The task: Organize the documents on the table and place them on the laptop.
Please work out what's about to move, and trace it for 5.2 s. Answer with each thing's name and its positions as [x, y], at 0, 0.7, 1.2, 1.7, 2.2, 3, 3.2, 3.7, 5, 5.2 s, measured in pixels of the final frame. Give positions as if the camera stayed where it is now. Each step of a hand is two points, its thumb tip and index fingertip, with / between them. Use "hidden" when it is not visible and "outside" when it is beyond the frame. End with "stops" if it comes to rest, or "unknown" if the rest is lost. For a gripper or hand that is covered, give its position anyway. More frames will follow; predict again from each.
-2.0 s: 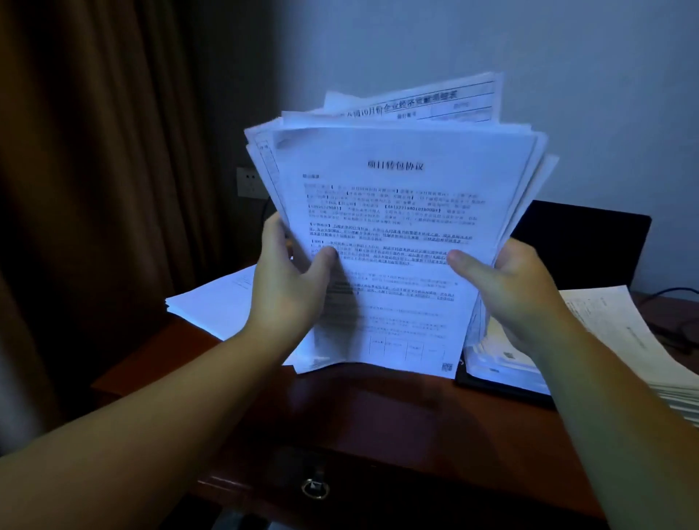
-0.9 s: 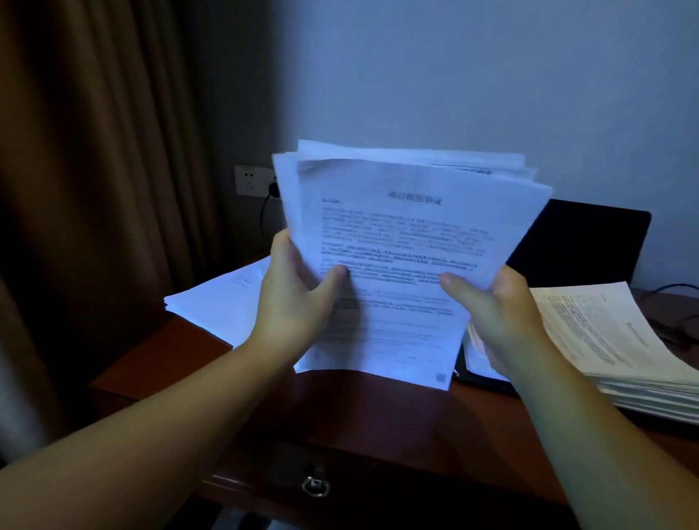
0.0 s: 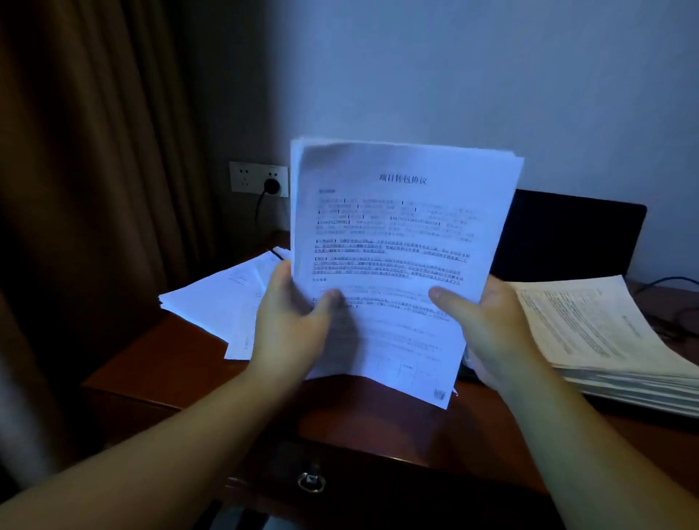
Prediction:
sheaf of printed documents with title page: [391, 268] [441, 253] [587, 275] [564, 317] [564, 326] [538, 320] stops
sheaf of papers with blank top sheet: [249, 311] [249, 311] [249, 311] [249, 311] [249, 311] [249, 311] [249, 311] [324, 292] [323, 298] [323, 299]
left hand: [333, 288]/[317, 270] [366, 290]/[361, 270] [483, 307]/[504, 298] [473, 302]/[474, 298] [462, 297]/[455, 287] [338, 324]/[333, 306] [345, 333]/[339, 314] [350, 345]/[340, 323] stops
right hand: [428, 287]/[430, 269] [474, 304]/[458, 300] [560, 322]/[545, 320] [547, 319]/[525, 327] [501, 332]/[475, 358] [389, 313]/[384, 293] [404, 321]/[385, 302] [404, 304]/[401, 286] [399, 309]/[394, 298] [400, 302]/[398, 287]

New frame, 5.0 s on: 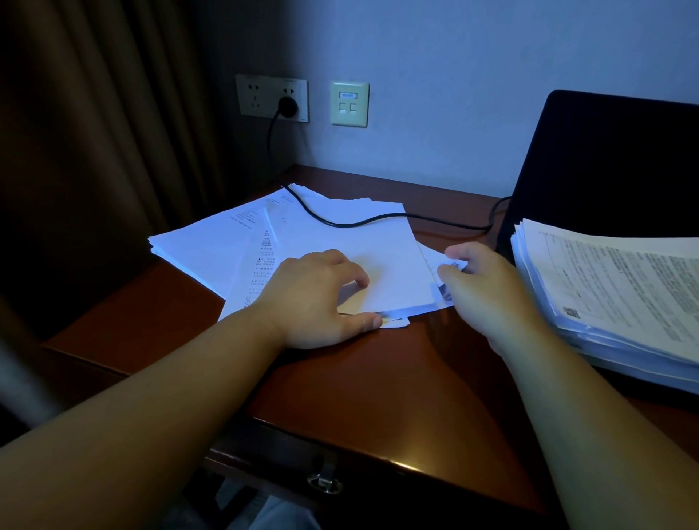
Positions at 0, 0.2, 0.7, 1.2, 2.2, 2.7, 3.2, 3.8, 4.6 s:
sheaf of papers with blank top sheet: [347, 257] [349, 257] [351, 257] [349, 253] [365, 250] [405, 287] [429, 309] [392, 272] [442, 224]
left hand: [382, 316]/[369, 284] [383, 314]/[369, 283] [384, 314]/[369, 285] [384, 317]/[372, 278] [384, 306]/[380, 290] [381, 255]/[397, 198] [399, 228]/[423, 147] [332, 196]/[349, 203] [367, 203]/[359, 180]
right hand: [447, 267]/[442, 253] [451, 258]/[447, 238] [437, 264]/[430, 238] [420, 299]/[407, 237] [443, 292]/[424, 277] [492, 289]/[472, 270] [567, 269]/[518, 222] [554, 223]/[575, 188] [537, 228]/[550, 215]

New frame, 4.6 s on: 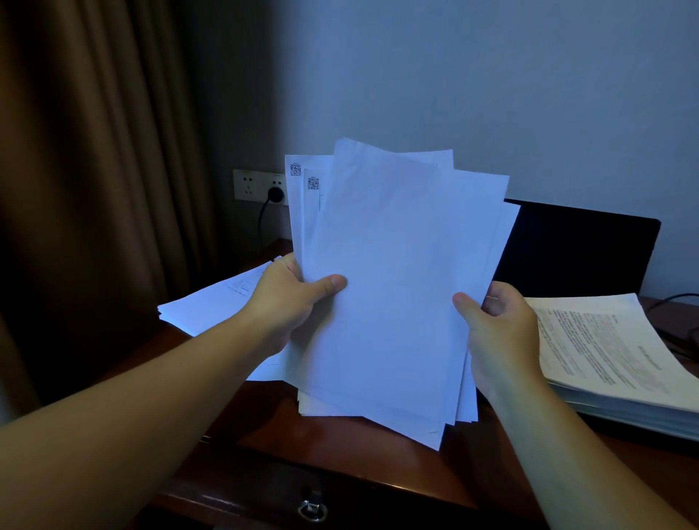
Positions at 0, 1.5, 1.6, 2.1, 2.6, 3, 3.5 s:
sheaf of papers with blank top sheet: [393, 293] [393, 332] [395, 329] [412, 320] [396, 328] [423, 319] [406, 320]
left hand: [341, 279]/[335, 262] [314, 301]/[321, 286] [315, 301]/[323, 288] [316, 308]/[325, 296] [317, 309]/[324, 299] [307, 305]/[320, 300] [306, 309]/[317, 302]
right hand: [458, 294]/[463, 286] [456, 321]/[447, 301] [455, 321]/[448, 300] [472, 305]/[468, 301] [454, 313]/[448, 302] [494, 301]/[494, 312] [483, 269]/[471, 260]

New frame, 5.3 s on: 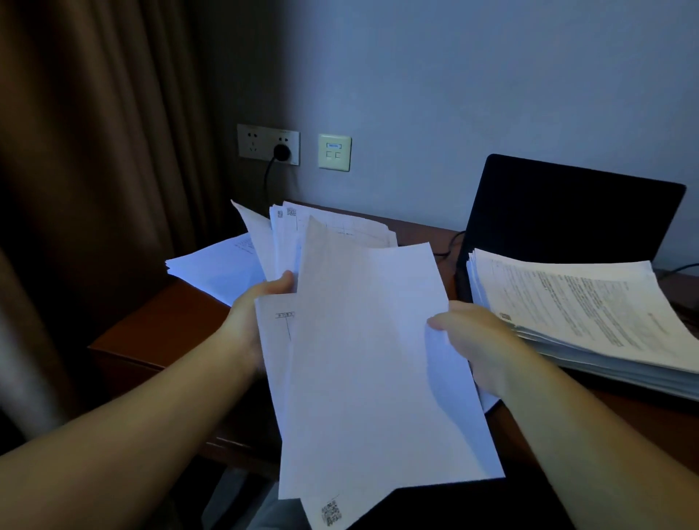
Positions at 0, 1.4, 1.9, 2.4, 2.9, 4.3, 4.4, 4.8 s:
sheaf of papers with blank top sheet: [374, 366] [374, 314] [376, 327] [381, 329] [371, 324] [405, 313] [419, 297] [420, 286]
printed document with boxed text: hidden hidden hidden hidden hidden [296, 411] [290, 412] [314, 422]
left hand: [295, 276]/[313, 286] [281, 278]/[289, 261] [303, 262]/[310, 258] [287, 266]/[293, 253] [283, 258]/[291, 250] [260, 263]/[264, 252] [263, 264]/[266, 254] [275, 263]/[273, 261]
right hand: [427, 319]/[422, 315] [448, 306]/[454, 283] [439, 305]/[423, 294] [459, 302]/[457, 286] [442, 296]/[438, 277] [478, 299]/[478, 272] [476, 300]/[479, 278] [470, 309]/[480, 281]

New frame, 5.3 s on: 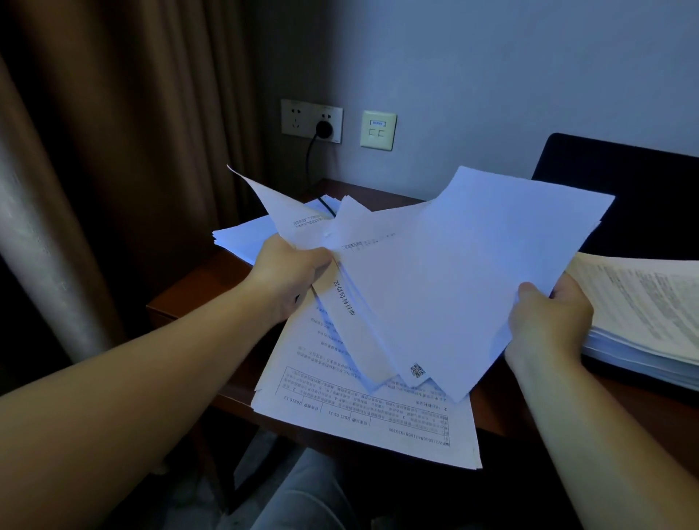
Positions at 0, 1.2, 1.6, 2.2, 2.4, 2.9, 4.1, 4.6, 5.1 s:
sheaf of papers with blank top sheet: [459, 279] [438, 297] [460, 270] [481, 279] [469, 286] [426, 302] [429, 283] [432, 264] [466, 281]
left hand: [329, 256]/[329, 240] [330, 284]/[318, 256] [325, 239]/[329, 231] [314, 250]/[327, 237] [324, 234]/[329, 232] [367, 237]/[376, 247] unknown
right hand: [529, 292]/[527, 269] [506, 309]/[505, 274] [520, 297]/[531, 268] [543, 292]/[562, 261] [535, 292]/[540, 270] [482, 292]/[476, 262] [505, 273]/[510, 260] [511, 245]/[509, 237] [548, 286]/[536, 283]

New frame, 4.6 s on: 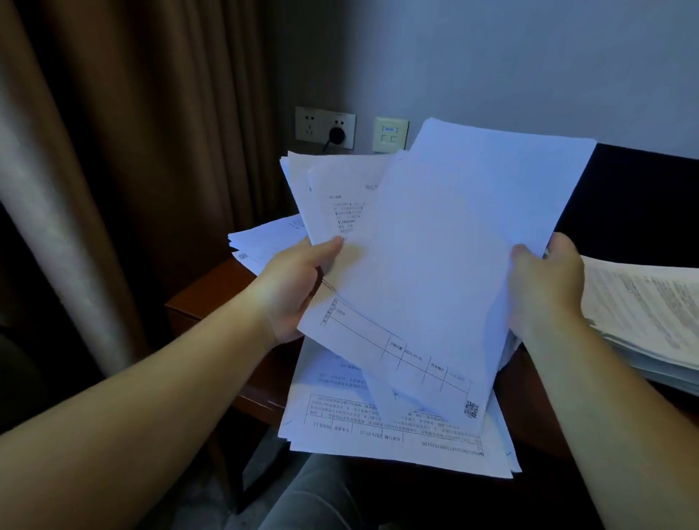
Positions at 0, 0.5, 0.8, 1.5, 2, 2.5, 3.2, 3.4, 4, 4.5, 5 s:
sheaf of papers with blank top sheet: [442, 268] [476, 285] [459, 298] [450, 301] [465, 309] [446, 318] [503, 295] [495, 300] [490, 312] [488, 303] [482, 322]
printed document with boxed text: [360, 421] [360, 421] [360, 421] [360, 421] [360, 421] [360, 421] [360, 421] [360, 421] [318, 405] [321, 330] [341, 340]
left hand: [336, 242]/[356, 233] [344, 265]/[348, 234] [349, 260]/[351, 239] [371, 258]/[374, 247] [342, 259]/[341, 235] [373, 272]/[390, 243] [338, 334]/[336, 313] [321, 379]/[310, 337] [343, 376]/[329, 345] [309, 289]/[313, 274] [362, 236]/[368, 251]
right hand: [522, 250]/[520, 242] [560, 291]/[547, 288] [536, 302]/[528, 296] [519, 304]/[516, 284] [539, 324]/[542, 319] [511, 304]/[503, 283] [543, 310]/[554, 290] [533, 314]/[542, 297] [524, 322]/[528, 304] [541, 299]/[542, 278] [528, 291]/[518, 259]

